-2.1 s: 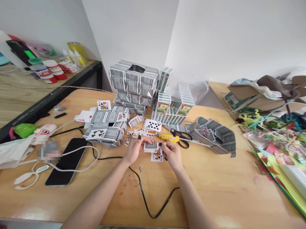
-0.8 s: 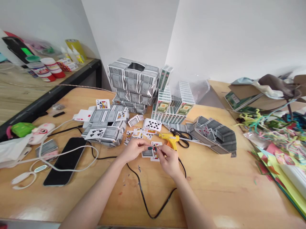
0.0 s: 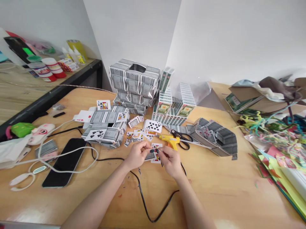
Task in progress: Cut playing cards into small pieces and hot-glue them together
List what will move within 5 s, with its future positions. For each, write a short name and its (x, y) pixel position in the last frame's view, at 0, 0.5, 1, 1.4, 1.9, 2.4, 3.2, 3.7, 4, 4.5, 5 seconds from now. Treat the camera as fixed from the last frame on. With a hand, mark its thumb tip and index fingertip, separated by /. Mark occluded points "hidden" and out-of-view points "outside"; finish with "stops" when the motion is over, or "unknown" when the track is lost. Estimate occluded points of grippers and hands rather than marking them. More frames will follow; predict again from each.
cut card piece with grey patterned back: (150, 155) (150, 151) (168, 142) (223, 139) stops
cut card piece with red pips: (135, 122) (135, 122) (135, 122) (135, 122) (135, 122) (137, 123) (141, 128) (148, 137) stops
left hand: (152, 149)/(151, 152) (152, 146)/(151, 150) (149, 142)/(154, 139) (139, 136)/(146, 137) (140, 137)/(141, 129) (141, 136)/(141, 130) (139, 137)/(141, 136) (145, 144)/(149, 143) (146, 145)/(151, 145) (146, 145)/(149, 145) (145, 144)/(147, 145)
right hand: (159, 151)/(158, 157) (159, 148)/(160, 155) (182, 143)/(181, 143) (200, 140)/(196, 137) (174, 145)/(179, 153) (171, 148)/(176, 151) (169, 147)/(172, 147) (166, 145)/(174, 145) (167, 144)/(173, 147) (170, 145)/(173, 148) (172, 144)/(176, 149)

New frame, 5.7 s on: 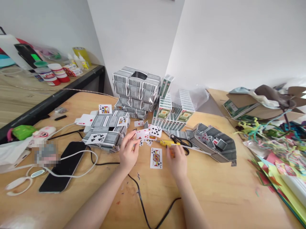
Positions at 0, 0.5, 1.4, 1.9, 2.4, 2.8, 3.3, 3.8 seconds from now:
cut card piece with red pips: (142, 134) (143, 135) (146, 137) (152, 148) (154, 148) (154, 149) (154, 147) (156, 150)
tiny card cutout: hidden (147, 146) (159, 143) (162, 149) stops
left hand: (139, 142)/(140, 142) (138, 142)/(139, 141) (141, 144)/(144, 145) (147, 151)/(150, 152) (146, 152)/(150, 153) (146, 151)/(149, 153) (147, 154)/(155, 153) (150, 157)/(157, 156)
right hand: (167, 150)/(167, 150) (145, 155)/(144, 149) (161, 148)/(159, 149) (165, 150)/(162, 147) (166, 150)/(162, 146) (167, 149)/(163, 145) (168, 147)/(164, 144) (163, 151)/(161, 147)

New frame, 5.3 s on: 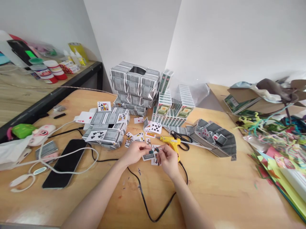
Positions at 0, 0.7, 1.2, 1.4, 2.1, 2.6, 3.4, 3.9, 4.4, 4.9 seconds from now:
cut card piece with red pips: (149, 155) (150, 155) (151, 155) (151, 153) (150, 152) (150, 152) (150, 151) (226, 132) hidden hidden
left hand: (151, 152)/(152, 152) (152, 151)/(153, 153) (151, 152)/(152, 155) (153, 150)/(153, 152) (151, 147)/(152, 150) (152, 147)/(153, 149) (151, 146)/(149, 151) (142, 136)/(145, 137) (143, 140)/(147, 133) (146, 138)/(146, 127)
right hand: (159, 149)/(158, 153) (160, 151)/(159, 155) (160, 152)/(158, 155) (161, 150)/(159, 153) (159, 149)/(159, 152) (159, 149)/(159, 152) (160, 148)/(159, 151) (210, 145)/(214, 140) (185, 142)/(185, 141) (169, 149)/(176, 153)

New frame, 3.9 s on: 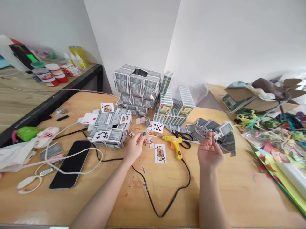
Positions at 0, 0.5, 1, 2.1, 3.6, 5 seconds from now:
yellow hot glue gun: (175, 142) (175, 142) (174, 141) (171, 136) stops
cut face-card piece: (148, 123) (148, 123) hidden (151, 138) (144, 134) (148, 137)
left hand: (146, 135)/(148, 136) (146, 139)/(149, 132) (149, 137)/(148, 127) (144, 138)/(144, 136) (137, 136)/(136, 134) (140, 136)/(143, 134)
right hand: (211, 142)/(214, 137) (187, 139)/(186, 139) (171, 148)/(178, 151) (169, 144)/(173, 143) (169, 143)/(176, 141) (162, 145)/(161, 148)

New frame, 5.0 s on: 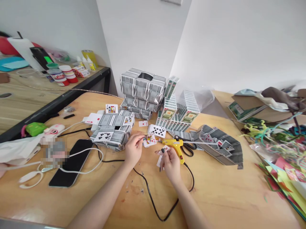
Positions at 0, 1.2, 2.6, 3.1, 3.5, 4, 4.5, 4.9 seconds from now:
cut face-card piece: (150, 141) (155, 149) (156, 153) (154, 159) (154, 162) (156, 163) (158, 166) (158, 167)
left hand: (142, 139)/(145, 137) (150, 144)/(154, 144) (151, 144)/(154, 147) (157, 154)/(158, 153) (157, 157)/(158, 157) (159, 156)/(158, 159) (161, 161)/(160, 162) (161, 162)/(157, 164)
right hand: (164, 150)/(162, 153) (167, 149)/(169, 150) (167, 150)/(170, 152) (166, 156)/(163, 156) (165, 157)/(164, 159) (166, 156)/(166, 158) (166, 154)/(166, 155) (166, 154)/(166, 154)

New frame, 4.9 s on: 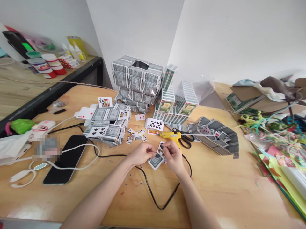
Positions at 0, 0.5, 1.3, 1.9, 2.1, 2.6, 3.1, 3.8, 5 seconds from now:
cut face-card piece: (156, 160) (156, 157) (152, 150) (211, 121) hidden hidden hidden hidden hidden
left hand: (159, 155)/(155, 157) (158, 153)/(158, 150) (155, 145)/(154, 151) (153, 141)/(153, 144) (150, 139)/(151, 143) (140, 136)/(138, 125) (141, 127)/(143, 118) (140, 115)/(140, 114) (140, 135)/(141, 133)
right hand: (164, 147)/(164, 148) (164, 145)/(165, 145) (164, 145)/(163, 144) (205, 139)/(206, 133) (198, 138)/(197, 133) (173, 146)/(182, 150) (172, 144)/(178, 149) (176, 141)/(177, 148) (168, 144)/(174, 145)

